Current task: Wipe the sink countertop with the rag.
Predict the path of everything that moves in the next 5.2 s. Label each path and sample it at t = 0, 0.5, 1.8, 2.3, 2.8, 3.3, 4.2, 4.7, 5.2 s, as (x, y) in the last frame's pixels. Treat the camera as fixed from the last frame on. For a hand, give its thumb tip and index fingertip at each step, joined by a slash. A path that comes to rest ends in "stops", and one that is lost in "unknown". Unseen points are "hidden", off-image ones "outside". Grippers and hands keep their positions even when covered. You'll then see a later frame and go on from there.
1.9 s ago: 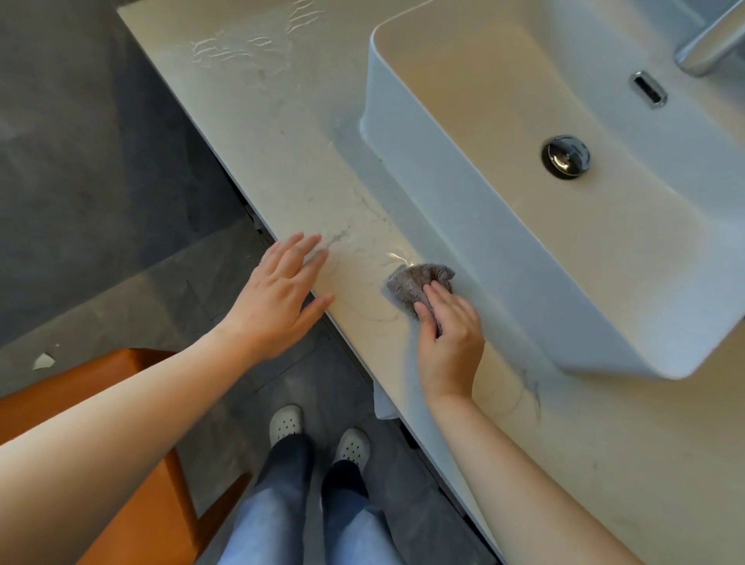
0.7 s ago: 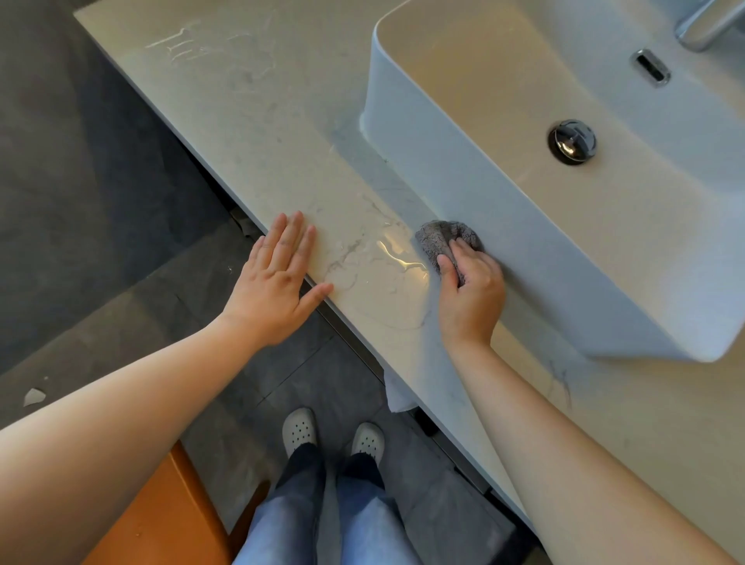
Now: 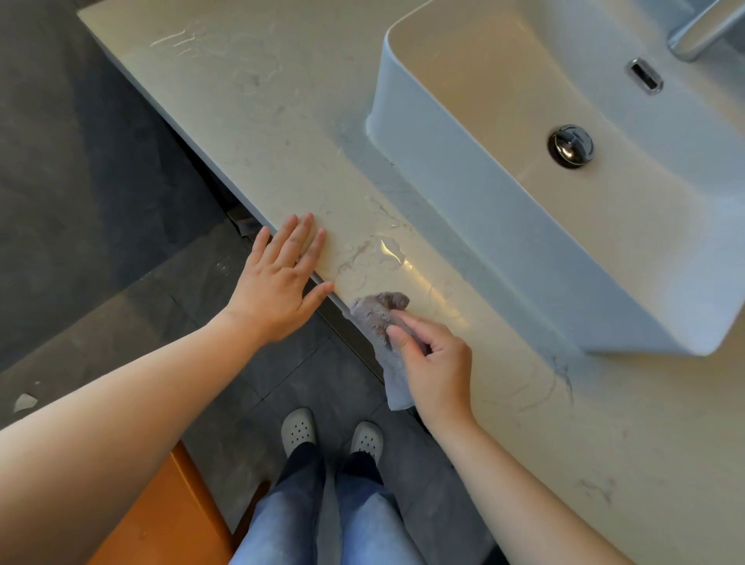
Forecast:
gray rag: (380, 324) (466, 276) (422, 219) (412, 206) (375, 238) (370, 244) (355, 212) (418, 260) (403, 203)
left hand: (334, 281)/(320, 226) (328, 277)/(319, 230) (294, 236)/(282, 190) (309, 234)/(289, 196) (304, 241)/(287, 201) (285, 215)/(271, 164) stops
right hand: (391, 328)/(394, 307) (469, 285)/(477, 267) (424, 236)/(434, 218) (415, 224)/(421, 209) (381, 253)/(383, 238) (385, 236)/(392, 215) (359, 232)/(365, 214) (434, 253)/(444, 239) (396, 210)/(414, 201)

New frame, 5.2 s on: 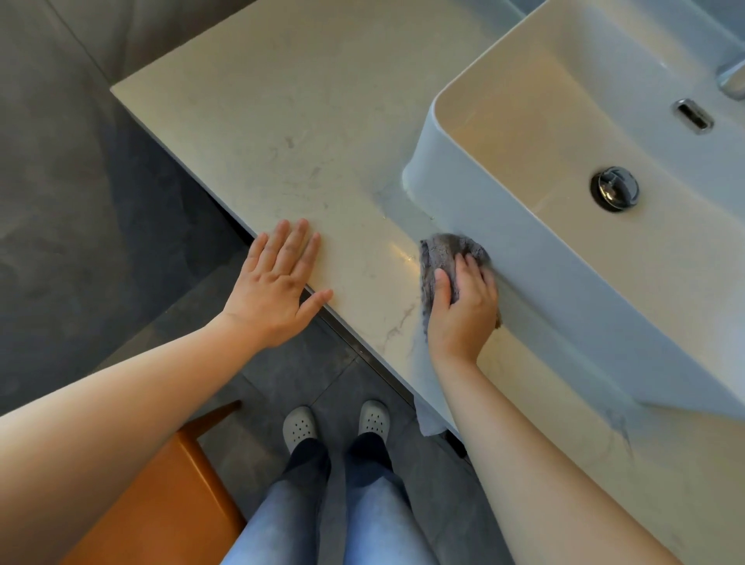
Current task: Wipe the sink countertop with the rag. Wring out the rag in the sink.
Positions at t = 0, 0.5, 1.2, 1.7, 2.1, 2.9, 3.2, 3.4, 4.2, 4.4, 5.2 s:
gray rag: (447, 261) (387, 248) (411, 219) (379, 202) (309, 284) (359, 185) (294, 261) (287, 316) (654, 95) (744, 49) outside
left hand: (330, 287)/(314, 231) (298, 265)/(287, 218) (285, 264)/(272, 211) (281, 263)/(273, 213) (263, 248)/(273, 211) (262, 245)/(256, 195) (240, 231)/(245, 195) (206, 247)/(212, 224) outside/(642, 39) outside outside/(728, 89)
right hand: (441, 270)/(457, 257) (391, 260)/(401, 241) (414, 233)/(423, 215) (381, 220)/(388, 203) (321, 296)/(321, 273) (363, 200)/(367, 184) (305, 273)/(302, 253) (302, 287)/(289, 274) outside/(726, 78) outside outside

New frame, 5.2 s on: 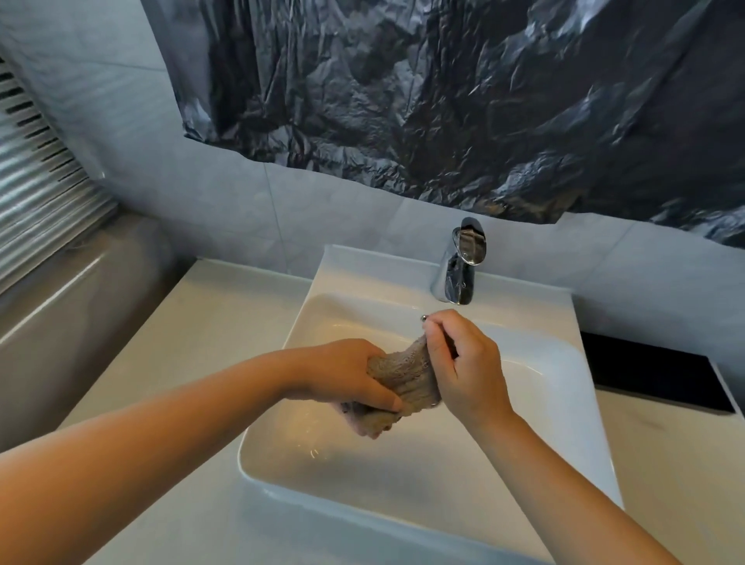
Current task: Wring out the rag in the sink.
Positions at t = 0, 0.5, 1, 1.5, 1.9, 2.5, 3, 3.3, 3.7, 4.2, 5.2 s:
gray rag: (403, 380) (409, 368) (411, 377) (424, 379) (442, 378) (438, 387) (427, 383) (430, 381) (426, 385) (436, 372) (119, 465)
left hand: (407, 396)/(400, 390) (403, 382)/(399, 368) (415, 408)/(408, 387) (418, 384)/(416, 363) (435, 391)/(427, 409) (442, 407)/(420, 412) (415, 379)/(416, 362) (424, 379)/(424, 358) (415, 386)/(418, 361) (432, 389)/(424, 365) (67, 446)/(99, 469)
right hand: (429, 322)/(419, 325) (437, 330)/(430, 320) (433, 343)/(418, 375) (433, 368)/(428, 395) (465, 375)/(451, 340) (452, 365)/(429, 390) (430, 385)/(435, 400) (422, 382)/(438, 396) (418, 381)/(432, 401) (452, 347)/(450, 376) (193, 481)/(192, 480)

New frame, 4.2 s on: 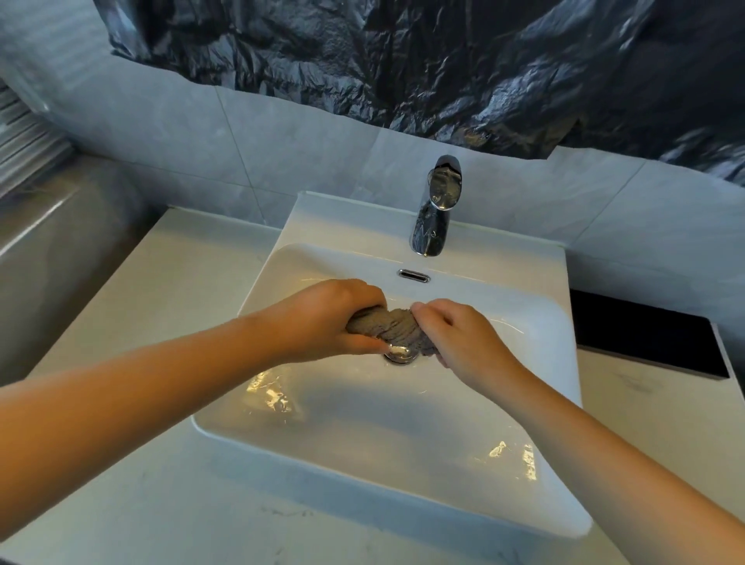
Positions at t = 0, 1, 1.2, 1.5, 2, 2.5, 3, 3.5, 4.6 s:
gray rag: (395, 328) (19, 420) outside outside outside (17, 332) outside outside (48, 274)
left hand: (387, 346)/(383, 321) outside outside outside outside outside outside outside (44, 266)/(37, 239)
right hand: (413, 301)/(411, 333) (105, 437)/(93, 438) outside outside outside (42, 312)/(40, 300) outside/(22, 299) (8, 334)/(39, 312) (38, 281)/(57, 271)

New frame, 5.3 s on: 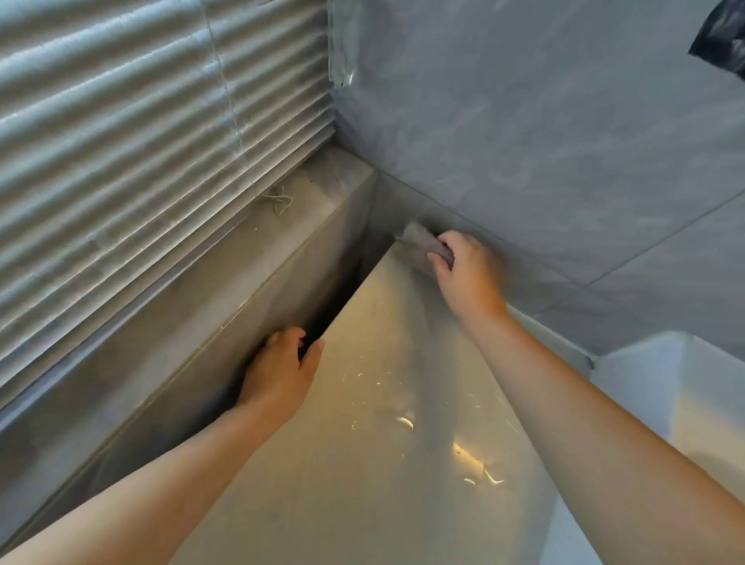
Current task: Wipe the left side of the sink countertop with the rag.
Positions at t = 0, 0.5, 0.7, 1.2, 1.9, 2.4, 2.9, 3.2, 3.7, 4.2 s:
gray rag: (425, 245) (397, 247) (384, 269) (452, 257) (419, 322) (478, 297) (461, 327) (508, 319) (502, 313) (473, 363)
left hand: (317, 339)/(304, 334) (316, 331)/(315, 359) (316, 332)/(317, 357) (316, 331)/(315, 363) (324, 338)/(318, 335) (343, 350)/(330, 323) (340, 349)/(329, 321) stops
right hand: (432, 256)/(437, 251) (402, 259)/(408, 249) (389, 281)/(392, 271) (461, 271)/(465, 257) (427, 332)/(429, 316) (487, 309)/(492, 295) (466, 340)/(475, 323) (509, 318)/(517, 305) (508, 326)/(520, 311) (484, 371)/(481, 361)

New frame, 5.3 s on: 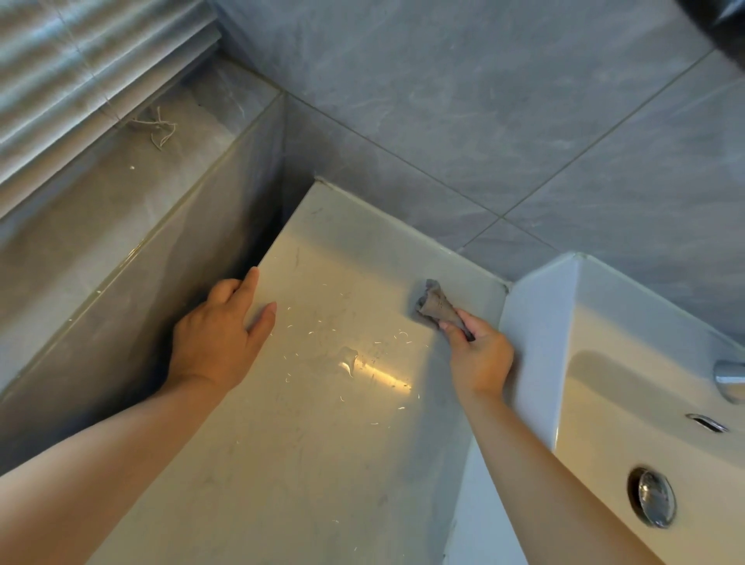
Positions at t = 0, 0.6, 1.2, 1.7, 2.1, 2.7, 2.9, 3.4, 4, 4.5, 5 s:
gray rag: (439, 308) (463, 274) (443, 331) (468, 314) (435, 308) (408, 343) (416, 277) (360, 303) (360, 252) (311, 285) (311, 248)
left hand: (268, 306)/(248, 271) (267, 306)/(247, 271) (269, 306)/(248, 271) (261, 373)/(241, 316) (258, 374)/(238, 325) (255, 379)/(240, 332) (254, 377)/(240, 330) (259, 382)/(240, 330) (235, 407)/(195, 337) (232, 415)/(196, 340) (233, 416)/(197, 341)
right hand: (445, 322)/(452, 307) (469, 292)/(475, 282) (450, 350)/(458, 332) (477, 322)/(474, 317) (440, 322)/(451, 308) (414, 340)/(412, 344) (423, 285)/(420, 277) (364, 322)/(373, 306) (366, 261)/(367, 258) (319, 303)/(323, 282) (320, 243)/(322, 258)

